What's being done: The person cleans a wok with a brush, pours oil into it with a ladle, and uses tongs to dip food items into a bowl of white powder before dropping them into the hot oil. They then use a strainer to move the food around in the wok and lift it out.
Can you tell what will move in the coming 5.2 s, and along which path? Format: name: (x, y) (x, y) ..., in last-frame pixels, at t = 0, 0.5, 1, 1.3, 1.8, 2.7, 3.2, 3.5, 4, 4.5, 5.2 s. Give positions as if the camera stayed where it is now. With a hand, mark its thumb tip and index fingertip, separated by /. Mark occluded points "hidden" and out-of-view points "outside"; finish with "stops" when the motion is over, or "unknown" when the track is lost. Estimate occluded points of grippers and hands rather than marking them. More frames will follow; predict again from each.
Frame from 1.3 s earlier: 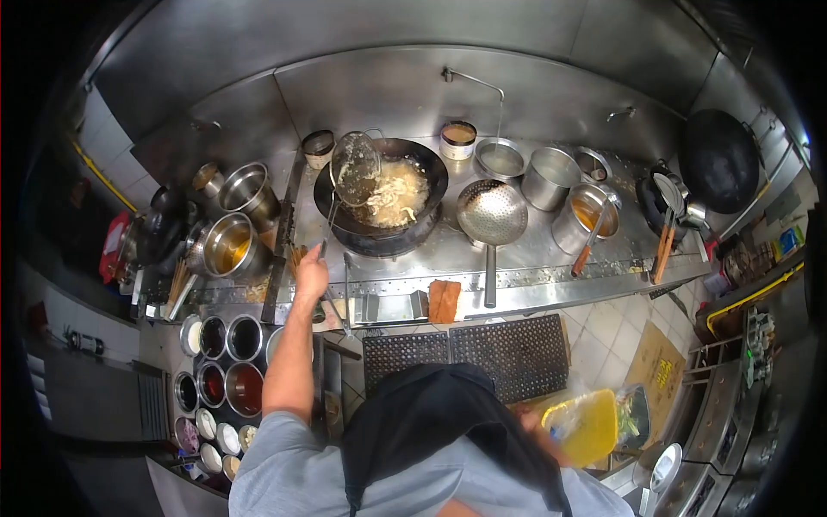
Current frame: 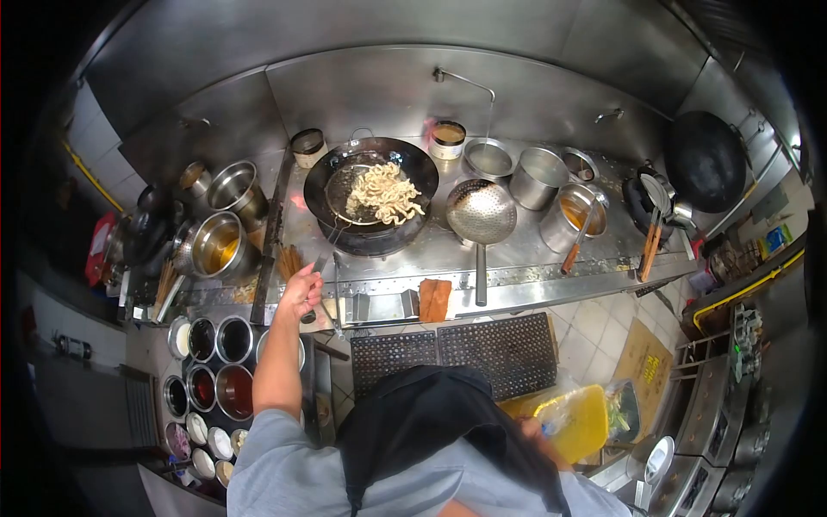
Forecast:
wire mesh strainer: (358, 191) (320, 178) (332, 159) (312, 151) (357, 197) (316, 156) (338, 195) (354, 198) (333, 175) (316, 153) (361, 191)
battered food strips: (384, 193) (362, 190) (378, 191) (378, 191) (390, 193) (380, 187) (380, 187) (388, 189) (384, 185) (378, 183) (390, 185)
left hand: (318, 272)/(317, 260) (294, 265)/(299, 252) (303, 252)/(301, 241) (283, 236)/(282, 221) (315, 269)/(318, 258) (281, 247)/(279, 232) (296, 260)/(303, 253) (302, 271)/(308, 263) (289, 265)/(296, 253) (277, 236)/(276, 223) (317, 262)/(317, 253)
right hand: (515, 424)/(512, 423) (511, 415)/(507, 412) (508, 416)/(505, 412) (508, 422)/(505, 417) (515, 419)/(512, 419) (510, 400)/(508, 396) (514, 406)/(512, 400) (513, 407)/(508, 400) (511, 392)/(511, 388) (513, 396)/(511, 391) (518, 398)/(513, 391)

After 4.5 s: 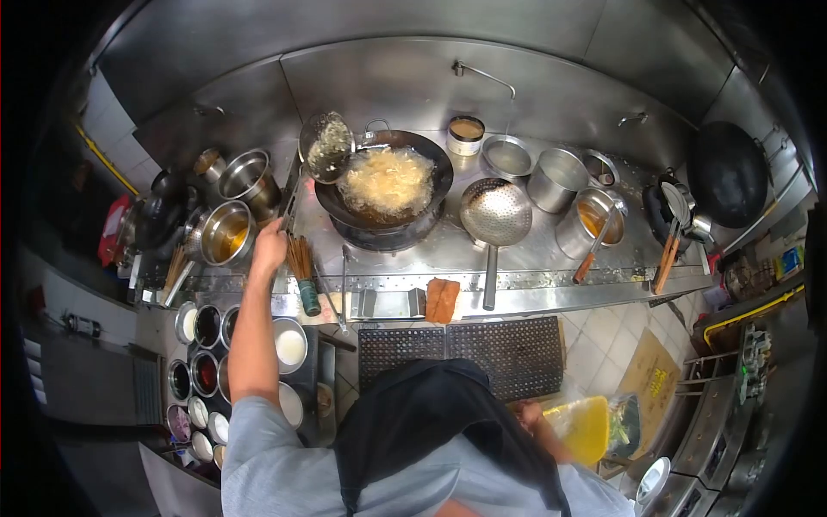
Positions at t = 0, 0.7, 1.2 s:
wire mesh strainer: (326, 146) (372, 187) (350, 186)
left hand: (283, 229)/(283, 216) (324, 257)/(324, 247) (309, 270)/(312, 260)

